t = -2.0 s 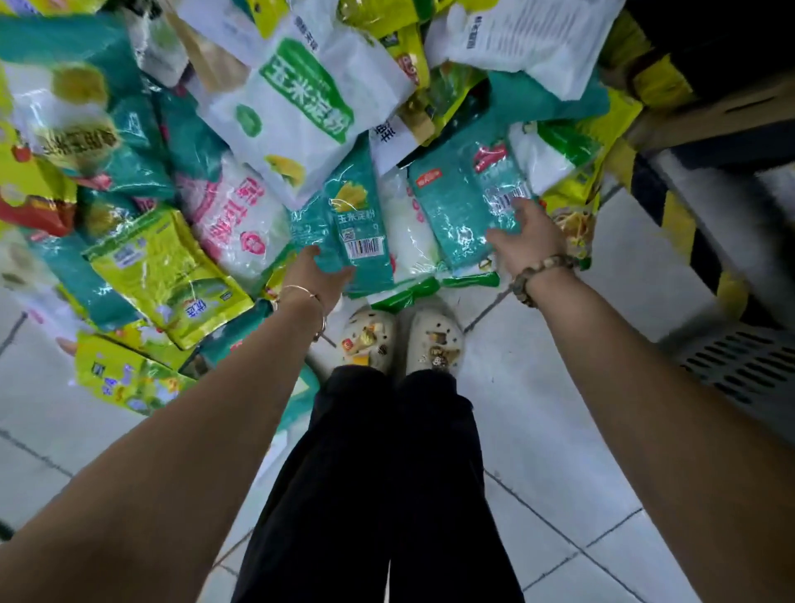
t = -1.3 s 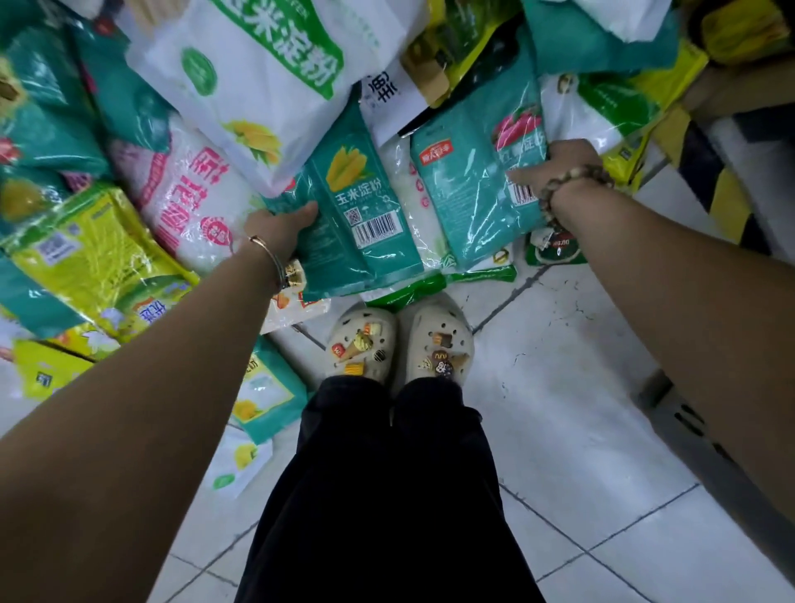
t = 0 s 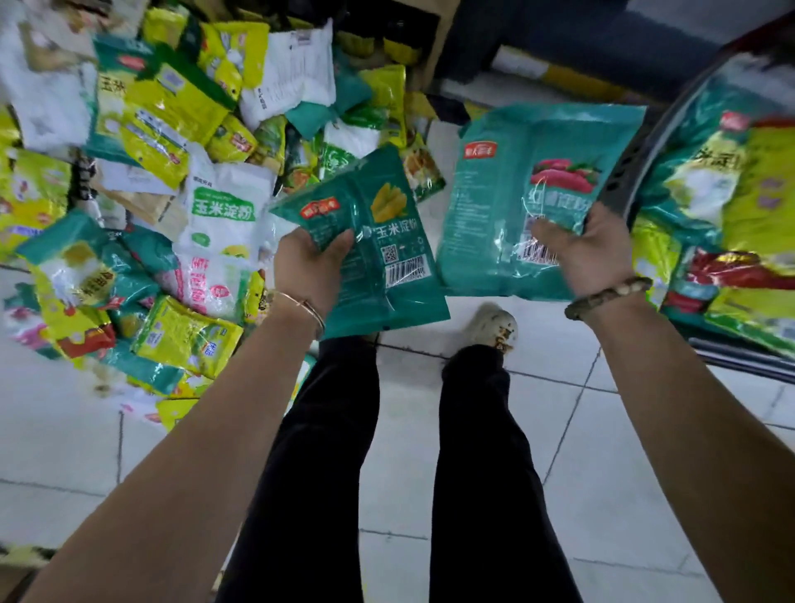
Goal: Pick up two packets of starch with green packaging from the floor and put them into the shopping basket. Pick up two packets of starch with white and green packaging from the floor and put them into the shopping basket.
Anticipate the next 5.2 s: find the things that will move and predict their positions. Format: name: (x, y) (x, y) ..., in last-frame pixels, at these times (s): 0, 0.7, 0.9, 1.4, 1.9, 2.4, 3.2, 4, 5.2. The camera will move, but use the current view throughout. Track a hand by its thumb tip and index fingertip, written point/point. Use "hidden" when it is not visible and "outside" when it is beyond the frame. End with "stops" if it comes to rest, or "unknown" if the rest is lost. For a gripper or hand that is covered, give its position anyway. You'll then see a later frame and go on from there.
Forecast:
teal corn starch packet: (364, 246) (719, 261) (767, 261) outside (780, 212) outside (793, 186) (788, 193) (788, 193)
teal sweet potato starch packet: (534, 201) outside outside outside outside outside outside hidden hidden
left hand: (357, 223)/(346, 246) (701, 235)/(687, 265) (757, 235)/(748, 263) outside/(783, 208) outside/(775, 166) outside outside (390, 251)/(361, 223) (229, 216)/(186, 204)
right hand: (525, 216)/(547, 224) outside outside outside outside outside outside (456, 225)/(450, 184) (293, 232)/(304, 214)

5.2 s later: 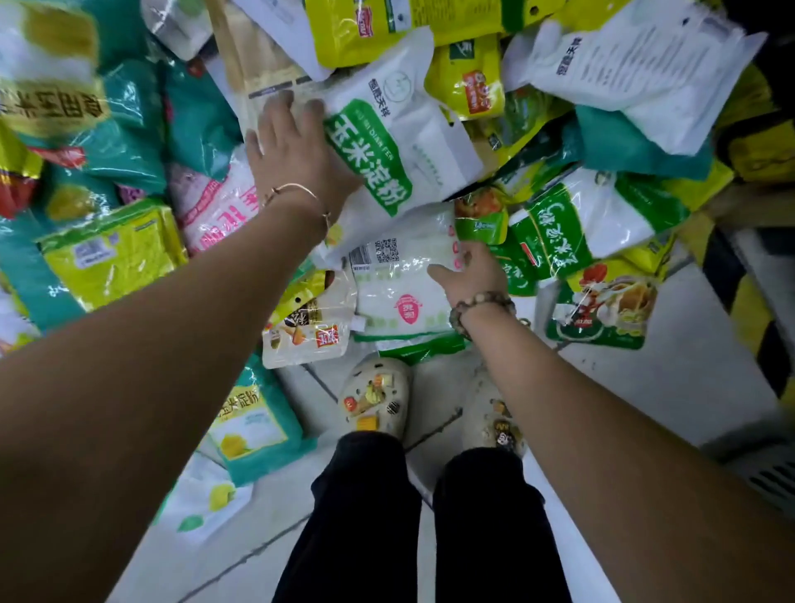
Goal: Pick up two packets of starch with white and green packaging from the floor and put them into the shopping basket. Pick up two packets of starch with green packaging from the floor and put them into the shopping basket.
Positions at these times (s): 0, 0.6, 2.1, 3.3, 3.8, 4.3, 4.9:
white corn starch pouch with green label: (379, 149) (377, 180) outside outside outside outside outside
left hand: (362, 175)/(315, 105) (346, 166)/(329, 163) unknown
right hand: (425, 265)/(453, 248) (418, 243)/(450, 241) unknown

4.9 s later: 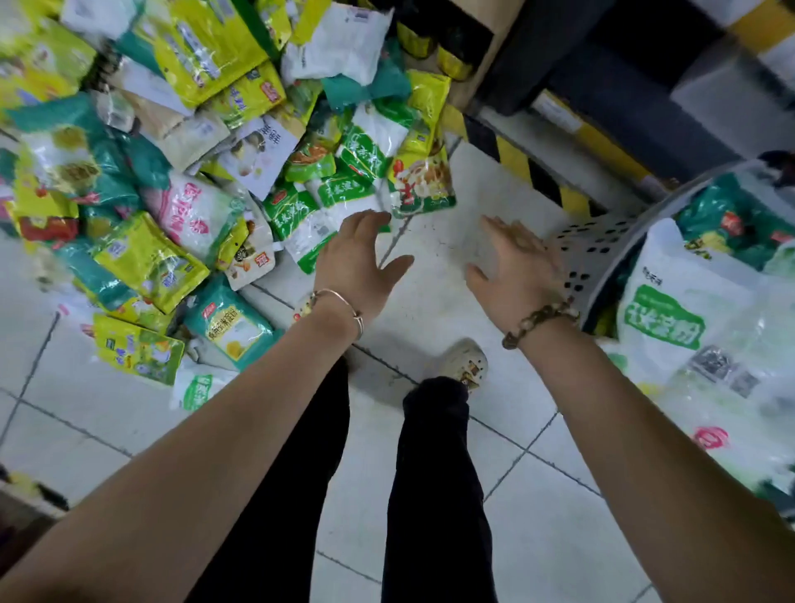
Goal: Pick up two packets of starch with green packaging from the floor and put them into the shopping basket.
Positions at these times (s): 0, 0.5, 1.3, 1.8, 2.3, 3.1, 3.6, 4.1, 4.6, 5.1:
green and white corn starch packet with red logo: (298, 226) (298, 226) (299, 216) (312, 219) (325, 243) (375, 260) (650, 372) (790, 411) (770, 411) (756, 395)
green and white corn starch packet with red logo: (350, 201) (350, 201) (350, 201) (355, 199) (361, 226) (512, 291) outside outside outside outside
left hand: (406, 256)/(385, 216) (254, 258)/(239, 235) (310, 221)/(281, 232) (305, 213)/(293, 232) (309, 245)/(307, 254) (361, 250)/(359, 238) (642, 375)/(669, 364) outside/(794, 384) outside outside
right hand: (468, 259)/(481, 211) (314, 232)/(331, 213) (360, 203)/(382, 192) (360, 198)/(382, 204) (369, 240)/(380, 245) (519, 313)/(535, 332) outside outside outside (780, 423)/outside

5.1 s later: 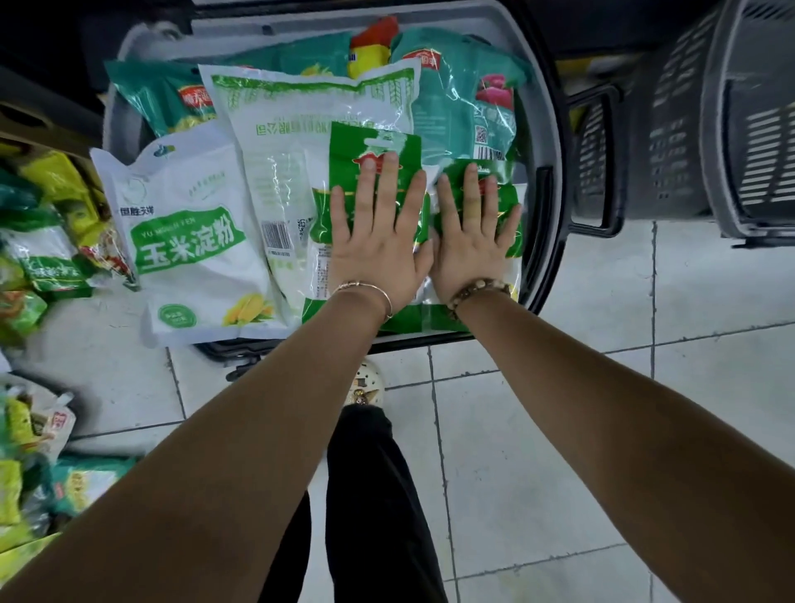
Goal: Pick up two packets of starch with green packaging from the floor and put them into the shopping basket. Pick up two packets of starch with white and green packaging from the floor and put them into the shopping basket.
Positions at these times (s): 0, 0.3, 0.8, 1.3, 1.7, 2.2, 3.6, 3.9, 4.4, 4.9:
green and white corn starch packet with red logo: (370, 224) (363, 230) (337, 326) stops
green and white corn starch packet with red logo: (478, 242) (474, 253) (353, 306) stops
white corn starch pouch with green label: (125, 549) (125, 549) (125, 549) (125, 549) (125, 549) (125, 549) outside outside (3, 407) (207, 191)
teal corn starch packet with yellow label: (89, 485) (89, 485) (89, 485) (89, 485) (89, 485) (89, 485) outside outside (156, 296) (374, 157)
left hand: (430, 230)/(413, 162) (424, 239)/(409, 169) (182, 317)/(166, 266) outside outside (122, 550)/(120, 560) outside outside outside/(13, 412) (194, 155)/(174, 199)
right hand: (435, 225)/(444, 173) (444, 224)/(454, 174) (286, 310)/(301, 254) outside outside (79, 498)/(81, 473) outside outside (155, 328)/(155, 303) (357, 184)/(378, 166)

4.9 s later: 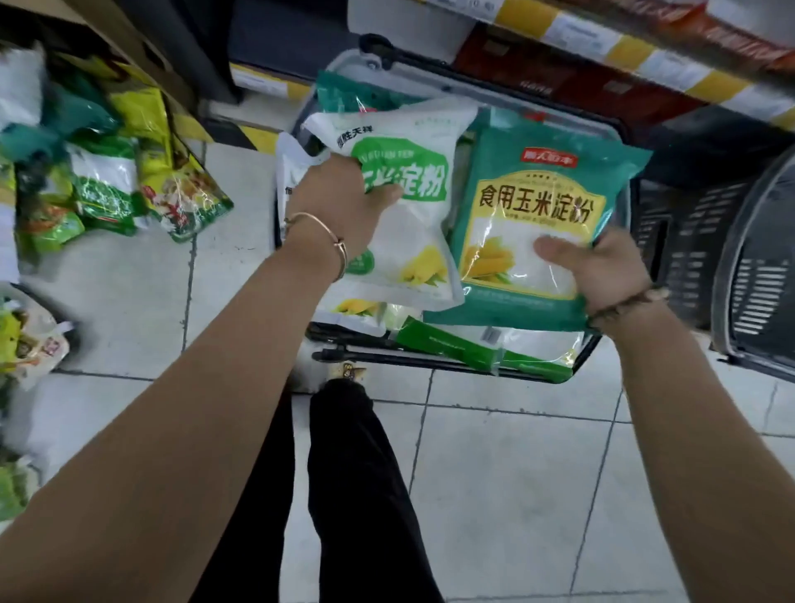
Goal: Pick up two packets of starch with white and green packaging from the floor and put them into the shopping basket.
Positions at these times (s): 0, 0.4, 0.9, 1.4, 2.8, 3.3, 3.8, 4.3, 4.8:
teal corn starch packet with yellow label: (534, 224) (522, 227) (514, 227) (504, 220) hidden hidden hidden hidden hidden
white corn starch pouch with green label: (19, 85) (19, 85) (19, 85) (19, 85) (19, 85) (17, 91) (18, 87) outside (36, 151)
small teal corn starch packet: (60, 122) (60, 122) (60, 122) (60, 122) (60, 122) (60, 122) (58, 139) (67, 134) (106, 173)
left hand: (401, 176)/(359, 201) (401, 218)/(342, 144) (422, 221)/(420, 163) (418, 216)/(417, 158) outside (12, 108)/outside outside outside outside
right hand: (519, 240)/(533, 230) (519, 216)/(574, 169) (480, 223)/(504, 176) (478, 207)/(503, 159) (74, 148)/(99, 139) (76, 78)/(70, 87) (63, 111)/(77, 101) (97, 123)/(88, 117) (148, 165)/(130, 156)

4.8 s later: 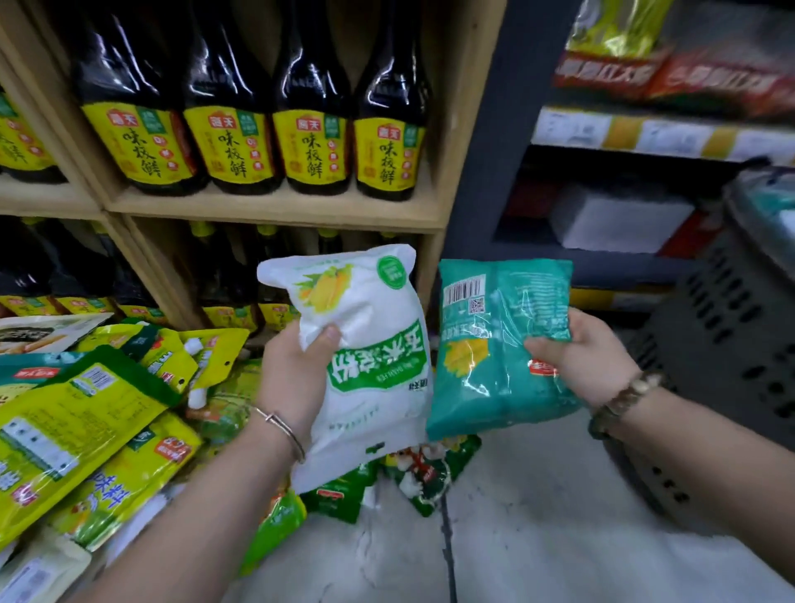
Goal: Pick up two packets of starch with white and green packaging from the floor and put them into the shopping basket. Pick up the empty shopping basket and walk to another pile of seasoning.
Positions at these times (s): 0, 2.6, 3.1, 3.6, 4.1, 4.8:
white corn starch pouch with green label: (360, 361) outside outside outside outside outside
small teal corn starch packet: (501, 344) outside outside outside outside outside
left hand: (338, 322)/(347, 316) outside outside outside outside unknown
right hand: (518, 340)/(515, 323) outside outside outside outside unknown

